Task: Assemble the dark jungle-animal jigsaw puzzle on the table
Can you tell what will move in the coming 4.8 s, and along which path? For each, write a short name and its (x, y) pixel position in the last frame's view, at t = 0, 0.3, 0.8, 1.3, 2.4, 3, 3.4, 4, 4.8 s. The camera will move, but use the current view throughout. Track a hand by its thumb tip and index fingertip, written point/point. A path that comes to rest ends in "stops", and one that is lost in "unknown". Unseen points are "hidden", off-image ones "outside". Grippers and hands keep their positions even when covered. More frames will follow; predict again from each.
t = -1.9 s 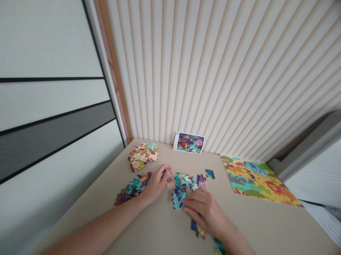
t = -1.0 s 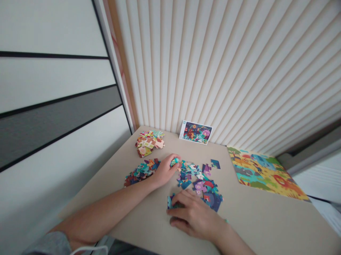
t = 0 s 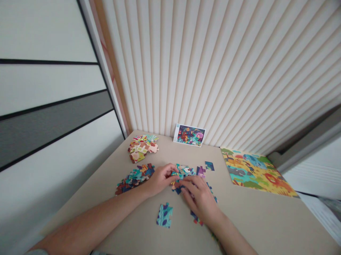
orange lion puzzle piece: (200, 212) (200, 212) (200, 212) (200, 212) (200, 212) (200, 212) (198, 206) (188, 202) (186, 199)
left hand: (180, 178)/(178, 173) (181, 184)/(182, 174) (177, 177)/(181, 174) (173, 173)/(177, 166) (176, 183)/(187, 181) (177, 184)/(186, 181) (183, 212)/(198, 210) (182, 207)/(191, 206) (181, 183)/(186, 182)
right hand: (184, 191)/(178, 184) (184, 189)/(180, 182) (186, 186)/(183, 185) (205, 174)/(202, 174) (207, 177)/(204, 176) (207, 201)/(204, 193) (206, 181)/(206, 181) (208, 174)/(211, 174) (207, 170)/(208, 171)

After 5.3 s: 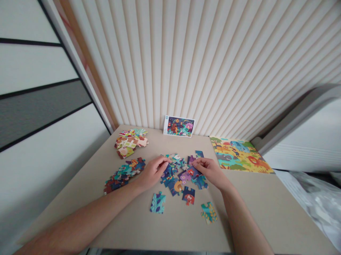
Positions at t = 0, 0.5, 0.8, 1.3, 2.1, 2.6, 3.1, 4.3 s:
dark purple puzzle piece: (194, 171) (191, 180) (191, 184) (209, 170) hidden hidden hidden hidden
red and teal puzzle piece: (195, 175) (195, 175) (195, 175) (195, 175) (197, 174) (205, 172) hidden hidden
left hand: (168, 163)/(171, 163) (169, 164)/(170, 166) (168, 166)/(169, 169) (171, 176)/(170, 178) (165, 166)/(175, 161) (165, 166)/(171, 163) (165, 166)/(171, 162) (172, 175)/(179, 162)
right hand: (194, 164)/(193, 167) (189, 175)/(185, 174) (189, 177)/(187, 179) (209, 164)/(208, 167) (196, 175)/(195, 169) (206, 171)/(207, 168) (193, 180)/(194, 171) (190, 161)/(189, 155)

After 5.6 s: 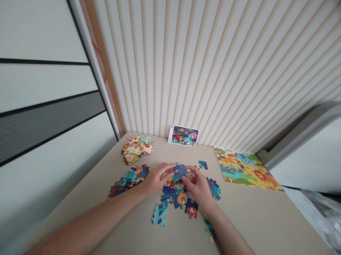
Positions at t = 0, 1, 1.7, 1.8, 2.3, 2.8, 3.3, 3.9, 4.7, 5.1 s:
dark blue corner puzzle piece: (179, 171) (170, 162) (167, 160) (167, 159) stops
left hand: (172, 174)/(176, 166) (169, 168)/(171, 157) (163, 166)/(168, 165) (163, 166)/(168, 164) (163, 167)/(170, 161) (156, 174)/(161, 167) (139, 184)/(146, 178) (181, 179)/(184, 170) (176, 184)/(181, 183) (167, 199)/(173, 181)
right hand: (183, 177)/(185, 168) (187, 176)/(183, 169) (182, 185)/(177, 176) (182, 185)/(177, 176) (182, 186)/(177, 176) (183, 185)/(178, 177) (183, 185)/(179, 177) (185, 187)/(184, 177) (200, 176)/(198, 171) (184, 195)/(183, 178)

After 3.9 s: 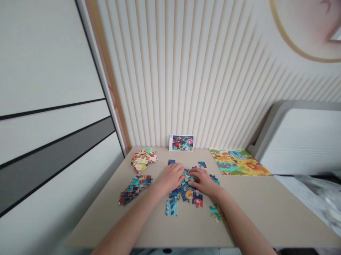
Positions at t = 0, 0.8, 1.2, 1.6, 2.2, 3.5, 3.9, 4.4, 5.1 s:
dark blue edge puzzle piece: (173, 192) (173, 192) (173, 192) (173, 192) (173, 192) (171, 198) (183, 170) stops
orange and teal puzzle piece: hidden (178, 183) (174, 185) (175, 180) (173, 183) (172, 181) (172, 184) (177, 191) (177, 191)
left hand: (185, 176)/(186, 169) (181, 181)/(185, 181) (176, 195)/(179, 180) (178, 184)/(178, 176) (177, 174)/(176, 174) (173, 170)/(175, 170) (176, 172)/(178, 172) (182, 180)/(182, 177) (180, 177)/(180, 173)
right hand: (189, 183)/(187, 175) (200, 172)/(198, 170) (189, 190)/(186, 176) (193, 184)/(191, 173) (193, 177)/(192, 168) (177, 203)/(174, 191) (189, 172)/(191, 173) (188, 173)/(187, 170) (187, 177)/(186, 174)

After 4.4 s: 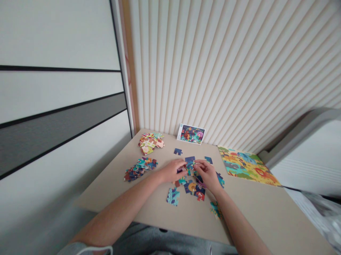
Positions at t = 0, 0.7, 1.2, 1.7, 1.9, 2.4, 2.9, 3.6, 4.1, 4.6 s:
dark blue edge puzzle piece: (190, 161) (188, 162) (192, 159) (184, 152) (184, 152) (184, 153) (189, 154) stops
left hand: (187, 172)/(187, 169) (185, 169)/(186, 165) (175, 159)/(179, 154) (175, 159)/(180, 154) (175, 160)/(180, 154) (175, 160)/(180, 155) (174, 160)/(180, 155) (177, 161)/(181, 162) (183, 169)/(184, 170) (183, 176)/(183, 172)
right hand: (195, 166)/(194, 163) (192, 170)/(191, 166) (195, 162)/(195, 162) (188, 154)/(189, 150) (188, 154)/(187, 152) (188, 155)/(187, 151) (192, 157)/(190, 153) (223, 162)/(222, 161) (219, 167)/(219, 169) (217, 180)/(216, 171)

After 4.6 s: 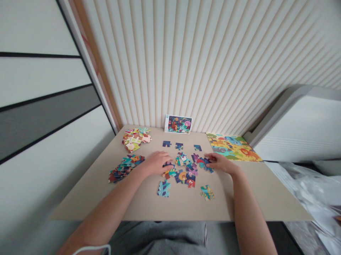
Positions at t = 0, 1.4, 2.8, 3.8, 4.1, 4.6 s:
white and teal puzzle piece: (183, 158) (183, 158) (195, 190) (201, 192) stops
orange and teal puzzle piece: (169, 172) (166, 158) stops
left hand: (173, 167)/(173, 163) (170, 161)/(170, 158) (189, 190)/(191, 187) (208, 223)/(209, 200) (208, 224)/(209, 200) (209, 228)/(209, 204)
right hand: (207, 165)/(205, 157) (208, 153)/(207, 152) (204, 188)/(197, 179) (219, 205)/(209, 197) (218, 204)/(208, 197) (217, 200)/(210, 192)

